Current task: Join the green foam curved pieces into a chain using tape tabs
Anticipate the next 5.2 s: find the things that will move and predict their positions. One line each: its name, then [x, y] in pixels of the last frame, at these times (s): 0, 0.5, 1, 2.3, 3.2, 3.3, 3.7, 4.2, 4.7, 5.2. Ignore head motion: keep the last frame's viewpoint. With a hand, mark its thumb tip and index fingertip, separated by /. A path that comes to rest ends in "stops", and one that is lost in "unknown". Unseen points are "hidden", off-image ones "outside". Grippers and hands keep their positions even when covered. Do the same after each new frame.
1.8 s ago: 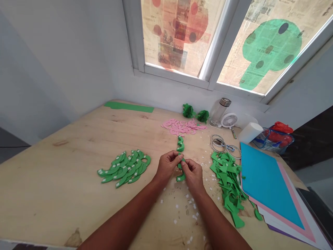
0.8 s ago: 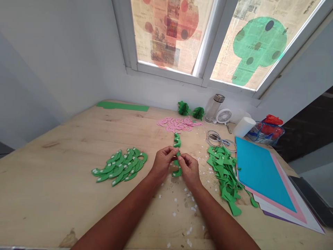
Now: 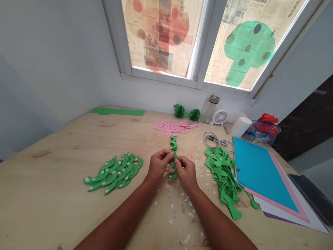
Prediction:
green foam curved piece with tape tabs: [174, 166] [182, 160] [177, 156] [182, 151] [174, 158] [173, 158] [173, 158] [173, 157] stops
green foam curved piece with tape tabs: hidden hidden hidden hidden hidden hidden [111, 167] [110, 166] [137, 156] [171, 154]
left hand: [176, 155]/[173, 157] [181, 159]/[180, 159] [178, 156]/[175, 156] [176, 156]/[176, 155] [105, 171]/[106, 170] [104, 172]/[104, 171] [109, 171]/[106, 168] [105, 166]/[107, 166] [135, 160]/[134, 153] [173, 157]/[170, 154]
right hand: [175, 161]/[171, 166] [183, 155]/[180, 158] [178, 158]/[176, 159] [183, 155]/[182, 156] [175, 162]/[174, 161] [175, 162]/[173, 162] [174, 163]/[173, 163] [175, 162]/[174, 162] [174, 163]/[173, 162] [175, 161]/[174, 161]

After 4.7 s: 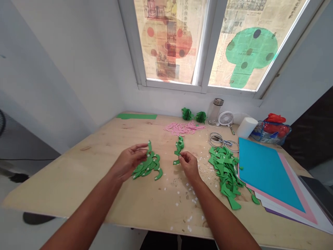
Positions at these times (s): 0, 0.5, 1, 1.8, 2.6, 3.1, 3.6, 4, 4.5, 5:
green foam curved piece with tape tabs: [149, 149] [176, 149] [177, 151] [177, 153] stops
left hand: [148, 152]/[147, 147] [177, 151]/[175, 149] [178, 150]/[177, 149] [178, 152]/[177, 151] [178, 154]/[177, 149] [178, 153]/[178, 149] [178, 153]/[178, 150] stops

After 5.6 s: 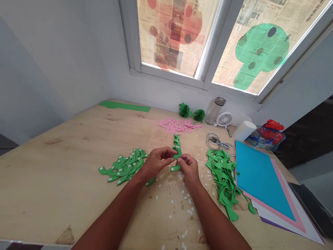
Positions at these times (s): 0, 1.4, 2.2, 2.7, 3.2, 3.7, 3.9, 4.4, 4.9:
green foam curved piece with tape tabs: [177, 158] [178, 157] [178, 164] [178, 165] [175, 172] [174, 174] [175, 174] [174, 172] [177, 167]
green foam curved piece with tape tabs: [177, 158] [178, 157] [178, 164] [178, 165] [175, 172] [174, 174] [174, 174] [174, 172] [176, 167]
left hand: [176, 160]/[177, 156] [177, 157]/[178, 153] [179, 161]/[176, 164] [179, 163]/[176, 165] [177, 164]/[179, 158] [176, 166]/[174, 162] [176, 166]/[175, 163] [177, 159]/[175, 159] [176, 155]/[175, 152]
right hand: [178, 159]/[178, 161] [179, 158]/[179, 161] [179, 158]/[178, 160] [180, 157]/[179, 160] [176, 162]/[175, 166] [174, 164]/[172, 167] [174, 165]/[172, 167] [174, 163]/[173, 167] [177, 159]/[177, 163]

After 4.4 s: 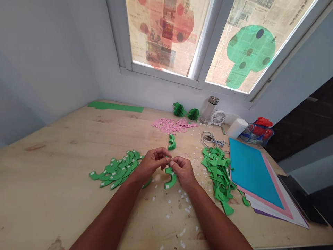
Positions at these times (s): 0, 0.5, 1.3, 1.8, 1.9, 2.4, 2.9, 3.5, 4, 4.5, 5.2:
left hand: [172, 159]/[170, 159] [171, 155]/[170, 152] [172, 157]/[175, 155] [172, 158]/[175, 158] [172, 158]/[174, 158] [169, 158]/[172, 161] [169, 158]/[171, 162] [169, 157]/[171, 160] [169, 157]/[172, 158] [166, 154]/[167, 158] [166, 160]/[169, 161]
right hand: [169, 163]/[169, 167] [173, 159]/[173, 163] [176, 160]/[173, 164] [175, 161]/[173, 165] [174, 162]/[173, 165] [172, 163]/[169, 167] [172, 164]/[169, 168] [172, 163]/[170, 166] [174, 162]/[171, 165] [175, 161]/[173, 163] [176, 160]/[173, 163]

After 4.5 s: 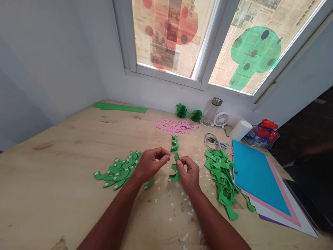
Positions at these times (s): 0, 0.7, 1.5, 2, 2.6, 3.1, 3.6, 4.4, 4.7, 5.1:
left hand: [169, 156]/[171, 160] [169, 161]/[173, 163] [169, 163]/[172, 164] [171, 156]/[169, 168] [170, 164]/[175, 166] [170, 163]/[172, 163] [174, 159]/[176, 160] [176, 160]/[175, 162] [175, 159]/[174, 162] [174, 157]/[175, 160]

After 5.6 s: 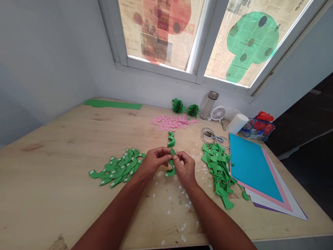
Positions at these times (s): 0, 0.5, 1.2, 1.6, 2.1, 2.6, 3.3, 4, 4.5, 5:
green foam curved piece with tape tabs: [172, 163] [171, 163] [172, 161] [172, 161] [172, 161] [175, 158] [175, 157] [174, 157] [172, 157] [171, 156]
green foam curved piece with tape tabs: [171, 163] [171, 163] [172, 161] [171, 161] [171, 161] [174, 158] [174, 157] [173, 157] stops
left hand: [175, 157]/[174, 157] [174, 155]/[174, 156] [176, 156]/[174, 154] [175, 155]/[174, 155] [175, 156]/[175, 154] [175, 154]/[174, 152] [176, 155]/[173, 153] [174, 156]/[171, 153] [172, 156]/[170, 153] [170, 154]/[168, 152]
right hand: [175, 157]/[172, 159] [174, 157]/[171, 159] [176, 157]/[173, 159] [176, 158]/[172, 159] [177, 158]/[173, 160] [180, 155]/[176, 158] [179, 154]/[175, 157] [183, 150]/[177, 157] [256, 153]/[224, 171] [174, 154]/[172, 153]

